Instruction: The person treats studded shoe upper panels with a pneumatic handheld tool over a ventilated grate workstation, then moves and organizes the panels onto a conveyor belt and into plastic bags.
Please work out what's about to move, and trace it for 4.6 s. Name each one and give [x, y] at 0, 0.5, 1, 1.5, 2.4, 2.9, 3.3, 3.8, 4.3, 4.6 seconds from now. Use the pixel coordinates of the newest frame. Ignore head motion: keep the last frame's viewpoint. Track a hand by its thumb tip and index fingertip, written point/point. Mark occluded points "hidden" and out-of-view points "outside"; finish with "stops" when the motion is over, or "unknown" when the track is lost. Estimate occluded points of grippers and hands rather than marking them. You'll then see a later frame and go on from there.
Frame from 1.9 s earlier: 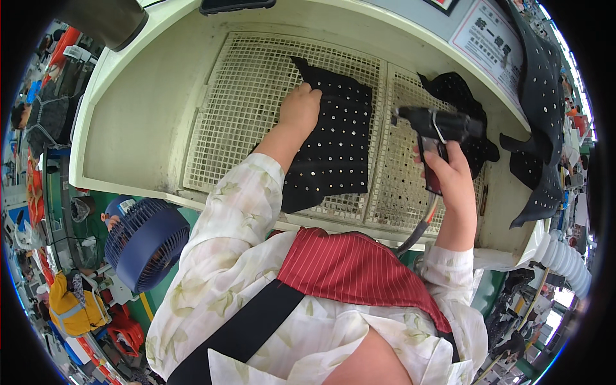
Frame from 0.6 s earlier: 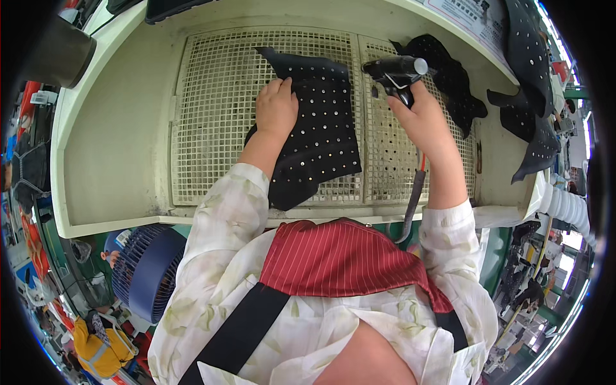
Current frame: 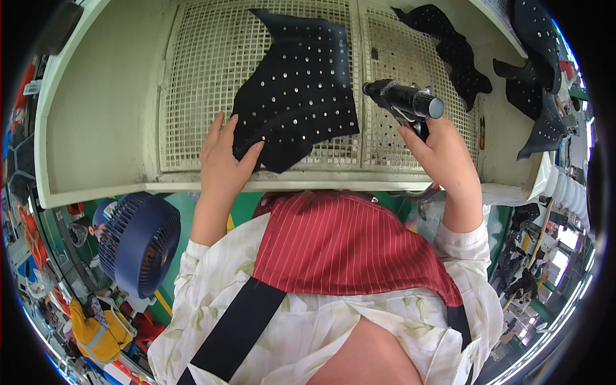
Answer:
black studded shoe upper panel: [298, 91] [300, 103] [292, 96] [297, 101] [306, 90] [307, 86] [312, 77] [306, 78] [318, 83] [323, 93]
black pneumatic spray gun: [404, 101] [406, 146] [361, 135] [389, 131] [422, 69] [419, 70] [458, 138] [455, 140] stops
left hand: [256, 144]/[234, 118] [244, 148]/[246, 126] [231, 128]/[244, 107] [228, 132]/[241, 108] [295, 49]/[301, 33] [291, 52]/[303, 44] [276, 122]/[279, 99] [251, 104]/[254, 93] [282, 90]/[285, 81] [290, 95]/[297, 81]
right hand: [406, 131]/[413, 110] [412, 174]/[417, 152] [371, 169]/[364, 143] [394, 165]/[394, 143] [421, 102]/[420, 82] [418, 99]/[421, 79] [451, 149]/[447, 146] [450, 160]/[458, 151] [329, 159]/[316, 137] [346, 122]/[322, 107]

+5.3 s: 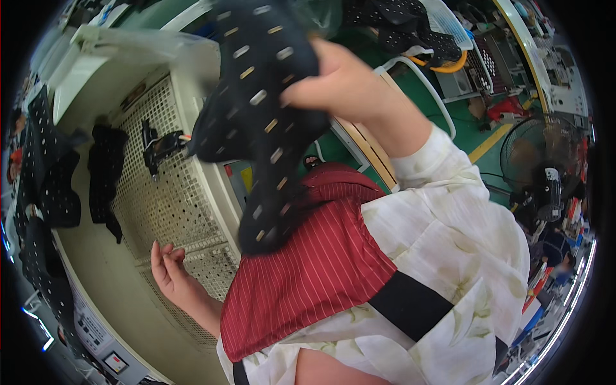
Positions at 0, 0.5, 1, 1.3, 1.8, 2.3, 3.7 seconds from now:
black studded shoe upper panel: [260, 111] [397, 98] [395, 116] [395, 101] stops
left hand: [166, 258]/[155, 243] [204, 192]/[190, 177] [215, 198]/[190, 187] [224, 191]/[201, 183] [226, 187]/[208, 184] [222, 195]/[201, 190] unknown
right hand: [288, 97]/[262, 76] [403, 129]/[399, 114] [417, 138]/[430, 134] [407, 93]/[408, 89] [346, 100]/[346, 105] [358, 101]/[359, 100] unknown

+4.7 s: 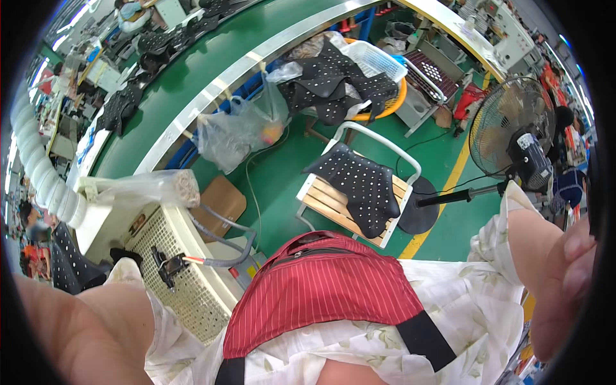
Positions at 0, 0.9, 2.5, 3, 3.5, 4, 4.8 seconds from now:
right hand: [565, 263]/[573, 252] [359, 232]/[357, 229] [294, 231]/[284, 222] [264, 254]/[270, 256] [273, 243]/[279, 248] [290, 242]/[293, 243] [294, 240]/[300, 241]

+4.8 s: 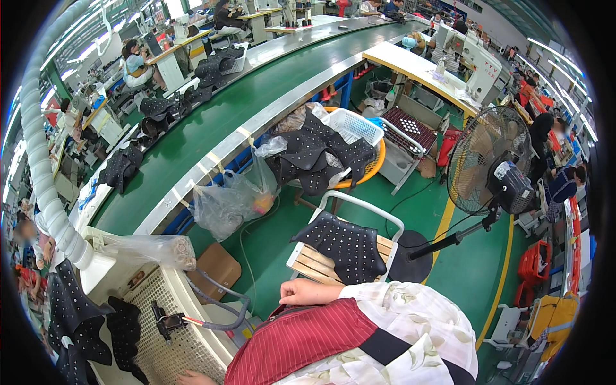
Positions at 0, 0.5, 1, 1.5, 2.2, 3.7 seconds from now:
right hand: [280, 300]/[287, 301] [275, 305]/[271, 301] [277, 302]/[273, 299] [284, 298]/[279, 295] [322, 291]/[320, 289] [380, 266]/[382, 264]

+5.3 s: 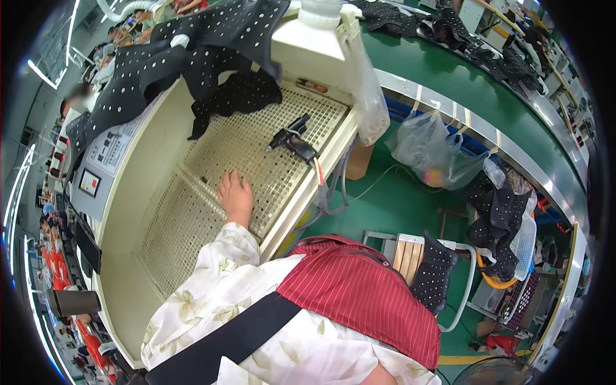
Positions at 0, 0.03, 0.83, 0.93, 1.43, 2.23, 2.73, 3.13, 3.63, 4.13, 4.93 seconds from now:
black studded shoe upper panel: [434, 272] [434, 272] [434, 272] [434, 272] [434, 272] [434, 272] [434, 272] [434, 272] [432, 280] [466, 253] [485, 113]
left hand: [245, 182]/[234, 172] [245, 181]/[234, 171] [236, 179]/[226, 170] [236, 176]/[226, 168] [236, 175]/[226, 166] [236, 176]/[227, 167] [239, 180]/[230, 170] [242, 184]/[231, 174] [240, 179]/[230, 171] [243, 182]/[232, 172] [250, 197]/[235, 183]
right hand: [419, 299]/[423, 299] [420, 300]/[424, 300] [420, 319]/[420, 320] [415, 320]/[415, 322] [413, 322]/[417, 320] [408, 320]/[414, 321] [411, 317]/[418, 318] [421, 314]/[430, 315] [411, 318]/[415, 317] [475, 277]/[482, 259] [523, 135]/[520, 123]

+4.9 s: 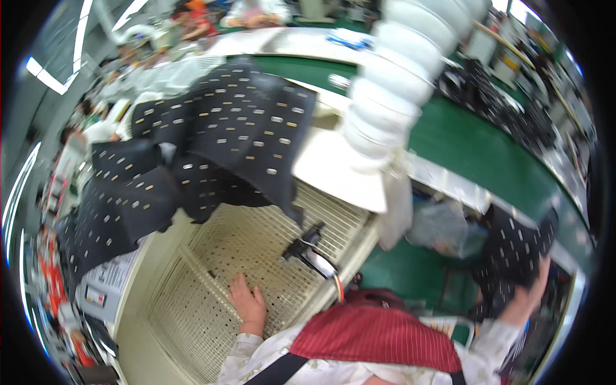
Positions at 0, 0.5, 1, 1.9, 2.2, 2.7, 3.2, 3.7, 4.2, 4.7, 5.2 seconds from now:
black studded shoe upper panel: [512, 250] [541, 241] [570, 204] [578, 191] [547, 211] [540, 215] [531, 232] stops
left hand: [259, 291]/[243, 276] [247, 284]/[235, 273] [236, 273]/[228, 264] [242, 271]/[232, 265] [256, 275]/[247, 271] [273, 277]/[259, 275] [295, 279]/[280, 275] [288, 261]/[284, 258] [289, 265]/[285, 261] [298, 263]/[292, 263] [298, 265]/[295, 261]
right hand: [540, 258]/[541, 234] [542, 252]/[546, 232] [560, 219]/[561, 201] [586, 202]/[588, 194] [527, 252]/[531, 243] [523, 248]/[525, 239] [535, 256]/[533, 254] [481, 190]/[481, 183] [475, 193]/[478, 181] stops

